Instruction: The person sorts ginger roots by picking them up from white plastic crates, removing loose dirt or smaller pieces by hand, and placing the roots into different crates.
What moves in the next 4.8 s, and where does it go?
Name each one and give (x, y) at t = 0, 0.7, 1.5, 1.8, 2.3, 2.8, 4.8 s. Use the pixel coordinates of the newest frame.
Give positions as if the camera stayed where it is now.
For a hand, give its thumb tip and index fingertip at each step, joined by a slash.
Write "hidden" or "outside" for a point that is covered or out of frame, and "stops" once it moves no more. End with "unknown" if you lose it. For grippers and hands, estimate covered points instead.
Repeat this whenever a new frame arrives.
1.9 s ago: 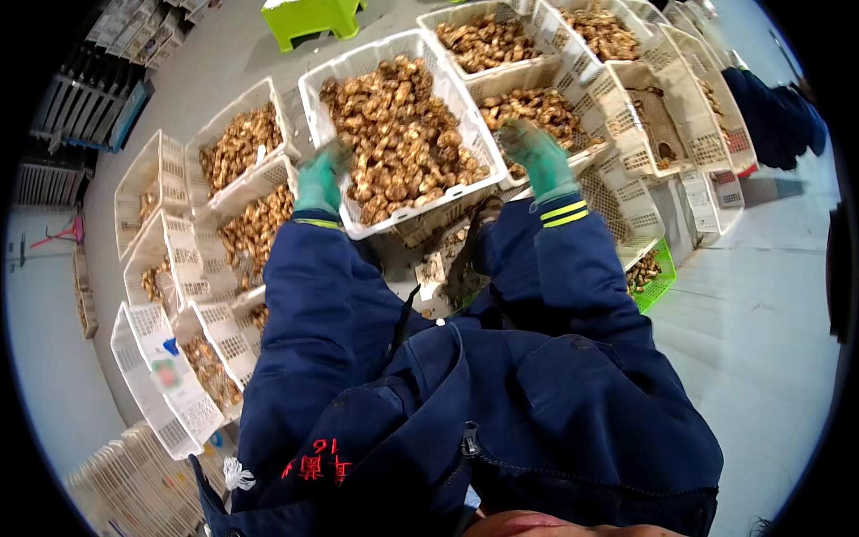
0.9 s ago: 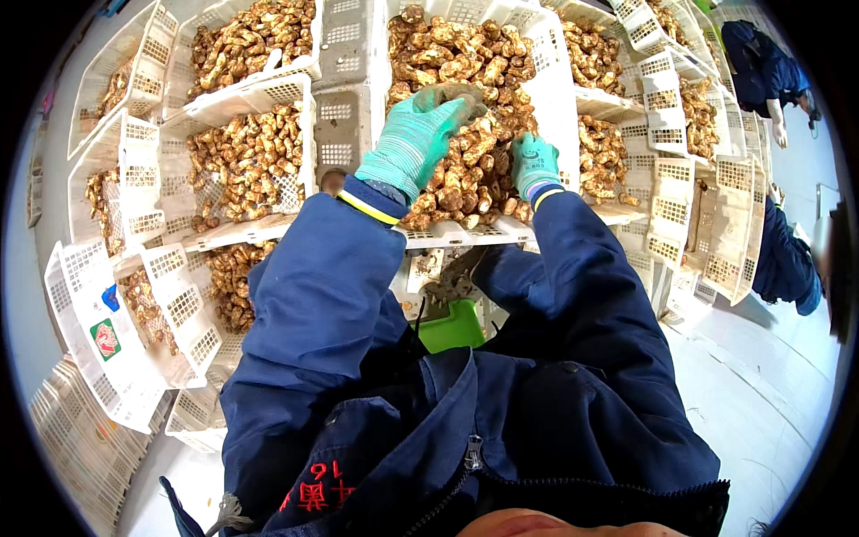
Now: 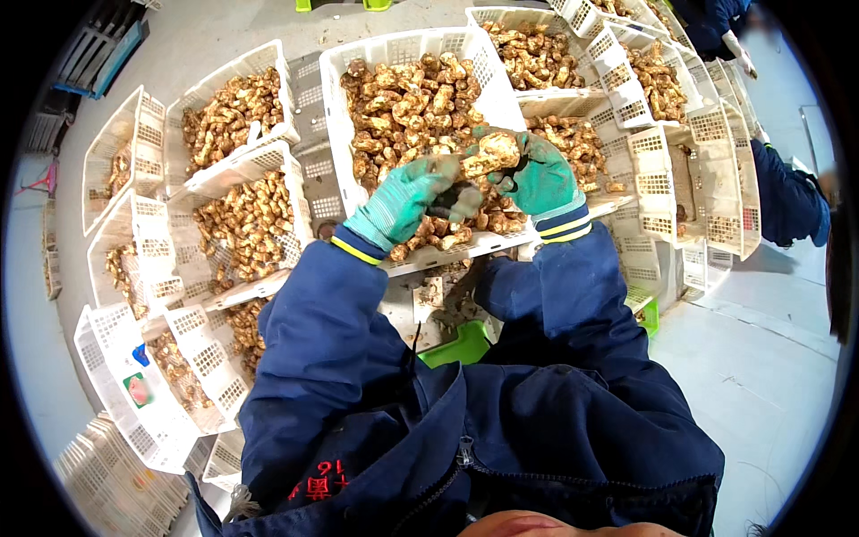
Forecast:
large pale ginger root with a round head: (491, 153) (483, 129) (403, 131) (442, 128) (428, 134) (616, 126) hidden
left hand: (448, 175)/(463, 173) (444, 164)/(474, 164) (374, 150)/(388, 129) (412, 147)/(431, 131) (422, 156)/(431, 149) (441, 149)/(451, 149) (453, 150)/(447, 136)
right hand: (532, 138)/(494, 132) (472, 159)/(462, 163) (454, 165)/(437, 172) (455, 181)/(442, 176) (440, 186)/(429, 183) (621, 131)/(609, 134) (529, 139)/(490, 122)

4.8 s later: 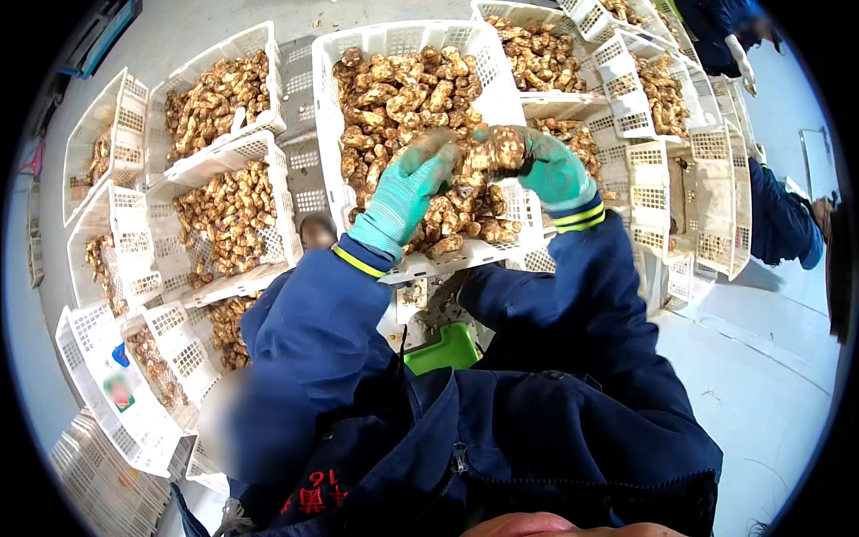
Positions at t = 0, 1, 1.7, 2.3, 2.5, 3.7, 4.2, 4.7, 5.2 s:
thick brown ginger root: (494, 152) (466, 131) hidden hidden hidden hidden hidden hidden hidden
tan ginger root: hidden hidden hidden (472, 119) (441, 96) (428, 147) (428, 142) (345, 123) hidden
left hand: (455, 159)/(447, 140) (431, 157)/(465, 159) (461, 173)/(471, 174) (502, 249)/(484, 240) (500, 242)/(480, 236) (429, 151)/(420, 139) (438, 159)/(425, 151) (332, 112)/(348, 108) (367, 116)/(389, 107)
right hand: (537, 152)/(495, 127) (470, 169)/(465, 167) (526, 127)/(519, 116) (465, 140)/(474, 132) (443, 106)/(447, 94) (457, 184)/(458, 157) (463, 183)/(458, 157) (519, 139)/(514, 126) (463, 174)/(462, 148)

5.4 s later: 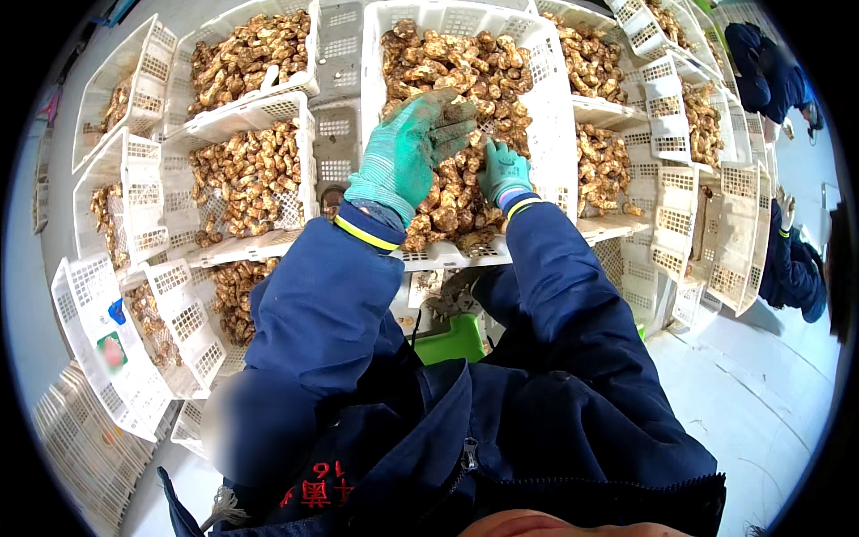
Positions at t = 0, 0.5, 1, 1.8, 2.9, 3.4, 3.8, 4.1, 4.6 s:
small knobby ginger root: (481, 142) (524, 146) (506, 141) hidden hidden hidden hidden hidden hidden
pale slender ginger root: hidden hidden hidden (494, 150) (542, 148) (394, 68) hidden hidden hidden
left hand: (429, 96)/(454, 93) (493, 117)/(504, 111) (507, 142)/(524, 131) (364, 57)/(392, 42) (523, 171)/(539, 174) (380, 66)/(404, 65) (509, 144)/(517, 154) (509, 145)/(516, 154) (523, 142)/(533, 148)
right hand: (484, 171)/(492, 143) (543, 164)/(526, 171) (511, 178)/(497, 190) (495, 177)/(501, 159) (564, 154)/(550, 118) (546, 145)/(544, 136) (476, 150)/(485, 117) (493, 134)/(501, 118) (579, 239)/(599, 205)

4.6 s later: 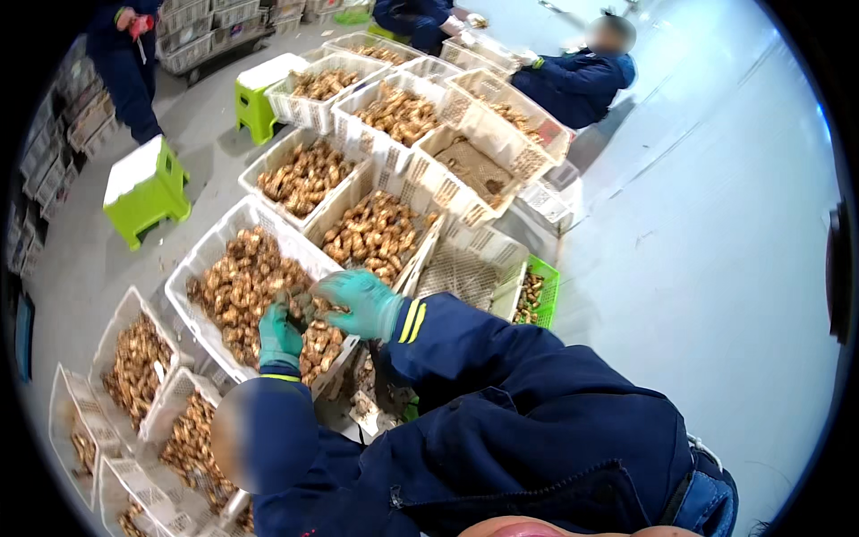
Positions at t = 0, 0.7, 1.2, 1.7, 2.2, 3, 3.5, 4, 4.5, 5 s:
mottled ginger root with a round head: hidden hidden hidden (286, 305) (285, 277) (405, 237) hidden hidden hidden hidden
left hand: (281, 292)/(294, 287) (263, 322)/(255, 303) (243, 311)/(244, 300) (267, 306)/(288, 298) (273, 310)/(284, 301) (191, 311)/(219, 305) (216, 316)/(232, 309) (242, 312)/(249, 310) (256, 305)/(255, 300) (311, 299)/(312, 301)
right hand: (338, 307)/(329, 280) (573, 35)/(571, 34) (297, 259)/(296, 245) (290, 293)/(270, 287) (295, 310)/(283, 299) (407, 250)/(404, 238) (307, 301)/(299, 284) (305, 278)/(302, 272) (312, 301)/(306, 288) (292, 271)/(285, 248)

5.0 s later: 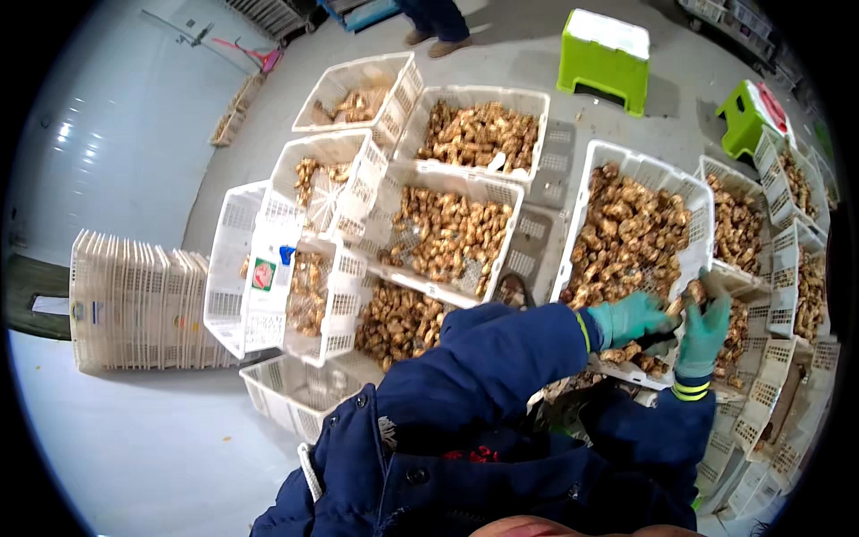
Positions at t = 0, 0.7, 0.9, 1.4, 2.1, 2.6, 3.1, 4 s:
long ginger root with a brown head: (686, 298) (668, 299) (668, 281) (659, 280) (637, 260) (639, 255) (633, 264) (597, 359)
left hand: (664, 323)/(656, 319) (655, 298)/(660, 307) (651, 313)/(651, 312) (647, 301)/(653, 310) (623, 253)/(628, 242) (621, 263)/(630, 251) (632, 279)/(632, 270) (581, 375)/(590, 367)
right hand: (684, 292)/(698, 271) (664, 298)/(661, 297) (668, 288)/(662, 292) (659, 295)/(652, 282) (633, 301)/(637, 290) (645, 296)/(638, 295) (631, 305)/(641, 290) (584, 366)/(587, 375)

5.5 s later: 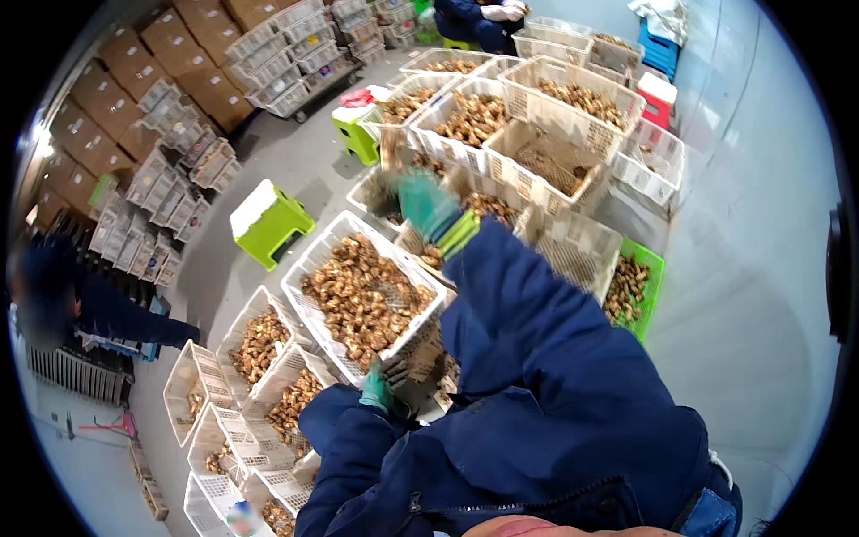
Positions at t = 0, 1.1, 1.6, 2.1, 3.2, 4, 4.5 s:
round dark brown ginger root: hidden hidden hidden hidden hidden (384, 350) (439, 298)
left hand: (362, 358)/(388, 362) (413, 380)/(409, 355) (386, 373)/(382, 357) (375, 361)/(376, 358) (331, 357)/(345, 344) (377, 374)/(381, 371) (339, 414)/(357, 384)
right hand: (368, 186)/(357, 190) (402, 376)/(400, 374) (391, 387)/(389, 382) (392, 356)/(392, 353) (383, 341)/(386, 342) (372, 350)/(385, 346) (446, 330)/(412, 296)

